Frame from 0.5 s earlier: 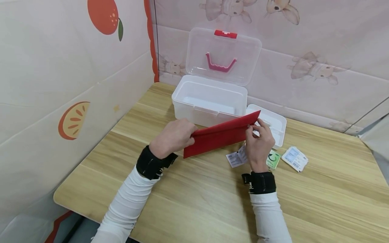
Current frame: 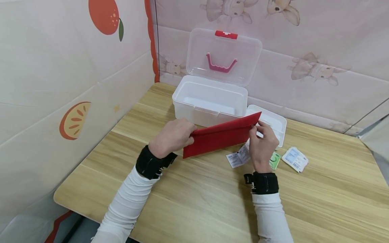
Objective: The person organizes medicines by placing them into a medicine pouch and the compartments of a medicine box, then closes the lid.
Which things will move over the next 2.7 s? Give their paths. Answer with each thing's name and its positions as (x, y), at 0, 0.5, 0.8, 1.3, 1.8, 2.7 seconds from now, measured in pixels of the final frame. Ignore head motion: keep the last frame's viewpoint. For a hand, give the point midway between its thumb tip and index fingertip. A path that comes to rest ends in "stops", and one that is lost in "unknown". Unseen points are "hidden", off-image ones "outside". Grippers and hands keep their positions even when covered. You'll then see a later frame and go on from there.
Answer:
red zippered medicine pouch: (219, 135) (221, 135) (221, 135) (222, 135) (222, 131) (234, 111)
left hand: (191, 136) (193, 135) (192, 134) (191, 132) (188, 126) (203, 110)
right hand: (253, 125) (258, 126) (260, 126) (262, 125) (263, 125) (276, 122)

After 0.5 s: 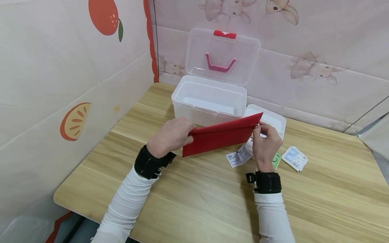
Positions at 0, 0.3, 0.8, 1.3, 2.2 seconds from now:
red zippered medicine pouch: (220, 135) (221, 135) (221, 135) (221, 131) (233, 111)
left hand: (192, 135) (191, 134) (190, 132) (187, 126) (202, 110)
right hand: (257, 125) (259, 126) (261, 124) (262, 125) (275, 122)

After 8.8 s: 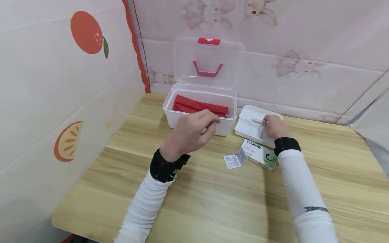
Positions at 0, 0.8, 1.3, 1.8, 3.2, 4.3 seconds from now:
white compartment tray: (258, 125) (260, 129) (223, 166) (218, 173) (228, 166) (228, 166)
green and white medicine carton: (260, 155) (260, 155) (260, 155) (260, 155) (257, 146) (263, 124)
left hand: (215, 123) (213, 122) (204, 133) (203, 133) (204, 137) (210, 137)
right hand: (261, 122) (266, 132) (223, 171) (216, 175) (257, 148) (265, 132)

